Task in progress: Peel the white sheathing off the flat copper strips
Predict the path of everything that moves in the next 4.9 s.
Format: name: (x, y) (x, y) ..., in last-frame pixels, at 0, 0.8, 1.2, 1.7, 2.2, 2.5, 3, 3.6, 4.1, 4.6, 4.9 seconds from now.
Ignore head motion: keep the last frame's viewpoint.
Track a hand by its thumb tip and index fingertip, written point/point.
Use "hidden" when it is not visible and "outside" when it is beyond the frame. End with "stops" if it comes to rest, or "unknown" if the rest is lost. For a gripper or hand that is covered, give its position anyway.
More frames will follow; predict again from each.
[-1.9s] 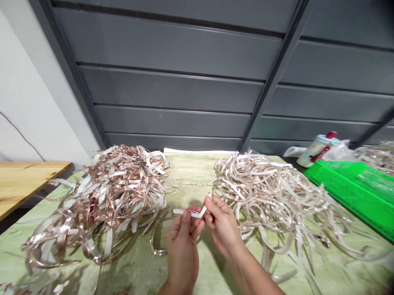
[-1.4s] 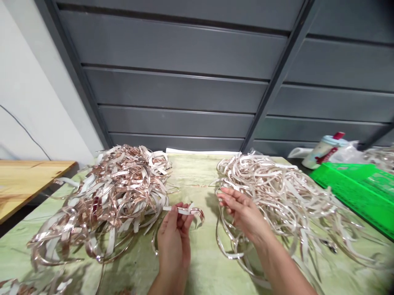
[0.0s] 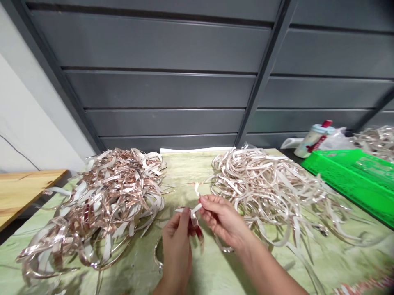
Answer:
white-sheathed copper strip: (193, 211) (184, 211) (189, 210) (189, 213) (183, 210) (186, 209) (189, 211) (189, 211) (182, 207) (181, 210) (184, 211)
left hand: (189, 209)/(192, 221) (190, 212)/(192, 210) (185, 209)/(187, 208) (183, 208)/(186, 208) (175, 206)/(177, 205) (182, 210)/(187, 207) (181, 210)/(184, 208) (184, 209)/(187, 211) (175, 204)/(178, 208) (178, 206)/(181, 209) (182, 208)/(185, 210)
right hand: (200, 200)/(202, 203) (194, 205)/(198, 218) (200, 197)/(203, 213) (200, 196)/(200, 211) (195, 209)/(198, 216) (190, 210)/(192, 219) (204, 198)/(206, 207) (201, 202)/(203, 212) (213, 207)/(210, 205) (230, 194)/(228, 195) (194, 216)/(189, 219)

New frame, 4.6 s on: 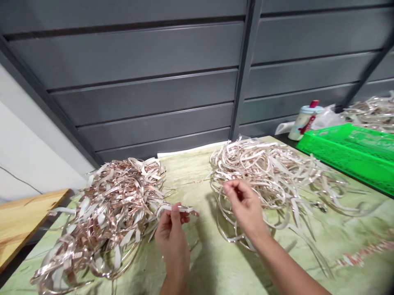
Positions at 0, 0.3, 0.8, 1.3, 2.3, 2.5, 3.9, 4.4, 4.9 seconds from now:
white-sheathed copper strip: (181, 209) (183, 210) (185, 217) (186, 221) (192, 217) (163, 210) (190, 200) (238, 176) hidden
left hand: (177, 206)/(181, 208) (180, 208)/(184, 209) (183, 205)/(188, 213) (184, 204)/(187, 210) (190, 205)/(193, 211) (172, 201)/(177, 205) (201, 210)/(203, 211) unknown
right hand: (224, 186)/(223, 188) (194, 213)/(189, 217) (193, 222)/(188, 222) (197, 232)/(189, 227) (234, 281)/(219, 264) unknown

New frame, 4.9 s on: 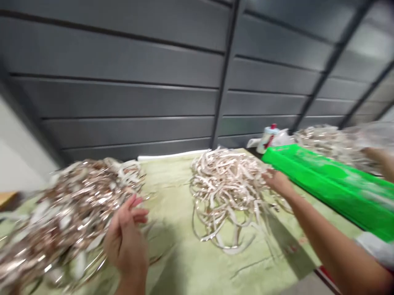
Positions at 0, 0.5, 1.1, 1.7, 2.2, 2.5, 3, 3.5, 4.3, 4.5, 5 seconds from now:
white-sheathed copper strip: (156, 258) (140, 262) (175, 211) (168, 218) (174, 224) (176, 224) (180, 224) (175, 233) (172, 234) (176, 230) (176, 234)
left hand: (126, 212)/(134, 201) (79, 226)/(96, 208) (166, 203)/(166, 191) (171, 204)/(172, 218) (177, 207)/(178, 223) (181, 210)/(181, 226) (181, 213)/(184, 215) (176, 210)/(182, 212) (179, 211)/(181, 213) (177, 211)/(177, 210) (173, 208)/(176, 214)

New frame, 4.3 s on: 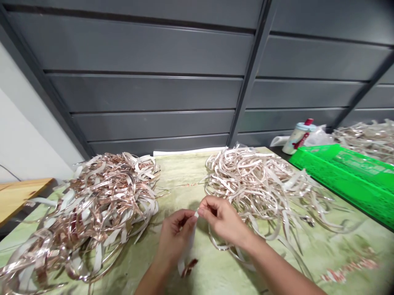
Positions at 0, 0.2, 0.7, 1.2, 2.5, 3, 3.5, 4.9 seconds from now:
white-sheathed copper strip: (190, 243) (194, 240) (195, 245) (190, 242) (186, 212) (188, 214) (185, 215) (184, 213)
left hand: (196, 216)/(198, 217) (195, 216)/(194, 214) (191, 212)/(194, 218) (187, 212)/(191, 213) (182, 210)/(187, 213) (180, 209)/(185, 208) (187, 212)/(191, 214) (182, 208)/(183, 209)
right hand: (199, 210)/(203, 218) (197, 211)/(202, 217) (191, 210)/(195, 219) (190, 207)/(196, 218) (186, 207)/(190, 220) (194, 197)/(199, 210) (192, 199)/(195, 212) (192, 199)/(198, 208)

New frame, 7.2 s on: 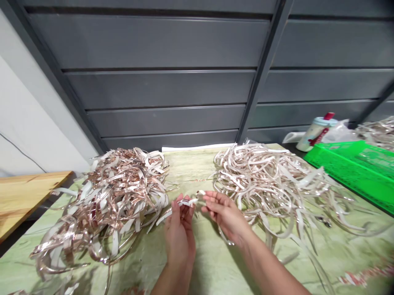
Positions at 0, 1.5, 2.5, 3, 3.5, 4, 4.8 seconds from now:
white-sheathed copper strip: (186, 203) (195, 208) (189, 205) (191, 205) (193, 204) (191, 201) (188, 204)
left hand: (177, 201)/(182, 197) (190, 203)/(193, 203) (188, 203)/(189, 199) (187, 202)/(192, 201) (190, 203)/(190, 202) (187, 202)/(187, 200) (189, 206)/(191, 202)
right hand: (204, 203)/(205, 197) (202, 197)/(205, 203) (191, 203)/(193, 211) (199, 196)/(199, 206) (203, 201)/(202, 195) (211, 200)/(206, 189) (213, 200)/(219, 206)

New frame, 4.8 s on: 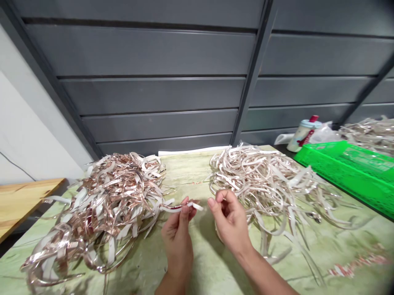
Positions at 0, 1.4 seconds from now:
right hand: (209, 200)/(215, 206) (197, 218)/(204, 229)

